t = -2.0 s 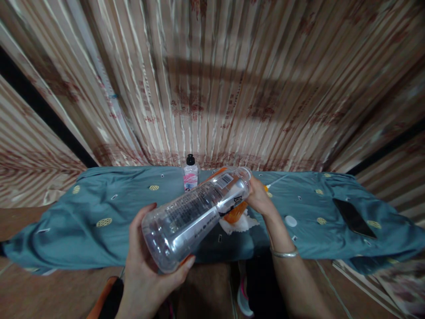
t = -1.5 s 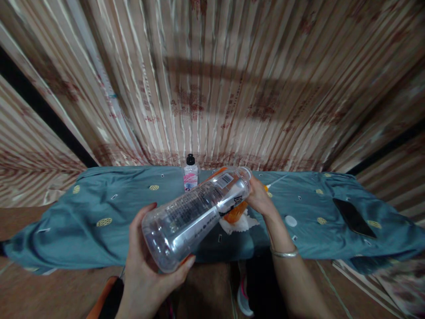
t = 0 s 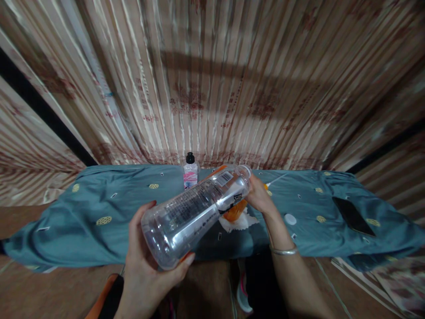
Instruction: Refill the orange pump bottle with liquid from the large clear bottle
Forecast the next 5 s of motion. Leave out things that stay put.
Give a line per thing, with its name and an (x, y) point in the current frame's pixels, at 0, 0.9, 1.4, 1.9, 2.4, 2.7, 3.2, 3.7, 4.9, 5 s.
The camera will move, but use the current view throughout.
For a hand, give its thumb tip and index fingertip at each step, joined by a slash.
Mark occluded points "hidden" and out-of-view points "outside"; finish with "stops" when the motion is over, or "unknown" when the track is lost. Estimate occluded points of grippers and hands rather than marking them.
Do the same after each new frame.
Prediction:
left hand: (193, 246)/(155, 206) (186, 242)/(152, 207) (188, 241)/(153, 210) (192, 247)/(154, 213) (190, 249)/(149, 211) (187, 245)/(151, 219) (186, 244)/(152, 218) (184, 242)/(149, 218) stops

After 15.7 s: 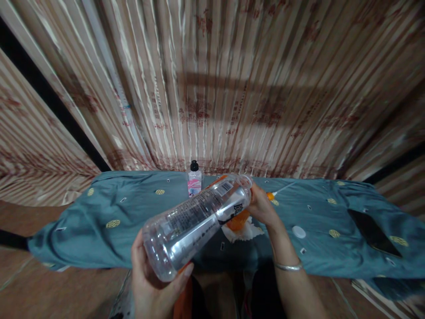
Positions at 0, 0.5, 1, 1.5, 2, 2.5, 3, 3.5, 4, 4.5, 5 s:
large clear plastic bottle: (197, 224) (197, 223) (198, 221) (199, 221) (200, 218) stops
left hand: (190, 252)/(153, 225) (189, 252)/(153, 225) (188, 255)/(153, 226) (190, 256)/(153, 225) (190, 253)/(154, 223) (189, 249)/(154, 216) (189, 251)/(149, 218) (190, 252)/(149, 226) (190, 250)/(163, 232) (190, 252)/(165, 236) (177, 257)/(163, 233)
right hand: (236, 198)/(234, 183) (234, 200)/(236, 176) (234, 196)/(241, 171) (236, 197)/(235, 177) stops

